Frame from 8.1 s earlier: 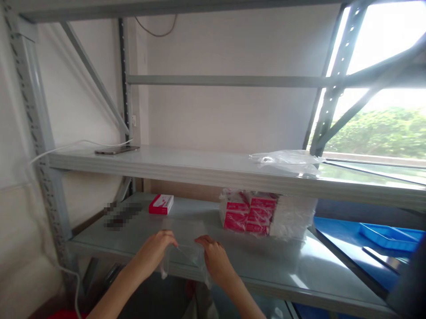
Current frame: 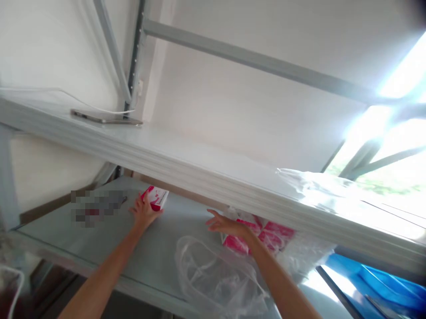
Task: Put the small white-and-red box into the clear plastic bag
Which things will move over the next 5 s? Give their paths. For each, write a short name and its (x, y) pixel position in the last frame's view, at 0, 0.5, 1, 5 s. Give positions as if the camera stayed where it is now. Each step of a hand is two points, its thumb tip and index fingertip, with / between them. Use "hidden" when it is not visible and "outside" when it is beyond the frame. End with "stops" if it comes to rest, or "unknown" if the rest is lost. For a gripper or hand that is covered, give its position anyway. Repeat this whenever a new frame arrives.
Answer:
small white-and-red box: (155, 198) (169, 223) outside outside
clear plastic bag: (220, 277) (220, 277) (220, 277) outside
right hand: (209, 232)/(205, 213) (198, 245)/(197, 209) outside/(233, 254) (212, 305)/(206, 301)

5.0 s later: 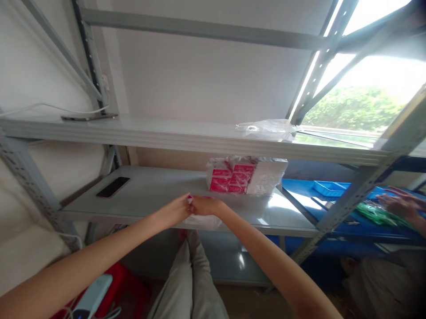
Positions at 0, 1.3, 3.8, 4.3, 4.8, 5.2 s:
clear plastic bag: (198, 221) (199, 207) (204, 207) (201, 206) (203, 204) (205, 209)
left hand: (189, 210)/(193, 212) (179, 206)/(181, 203) (217, 188)/(220, 187) (206, 189)/(208, 190) (201, 185)/(202, 188) (208, 197)/(206, 199)

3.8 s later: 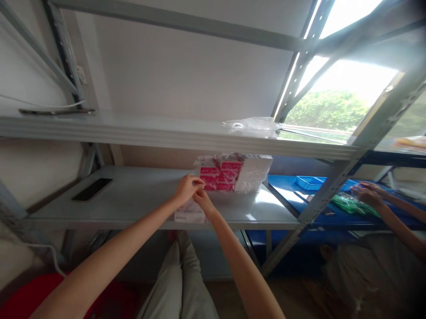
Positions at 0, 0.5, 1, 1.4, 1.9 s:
left hand: (204, 186)/(206, 186) (192, 188)/(194, 189) (187, 184)/(188, 187) (194, 196)/(193, 199) (191, 187)/(195, 190)

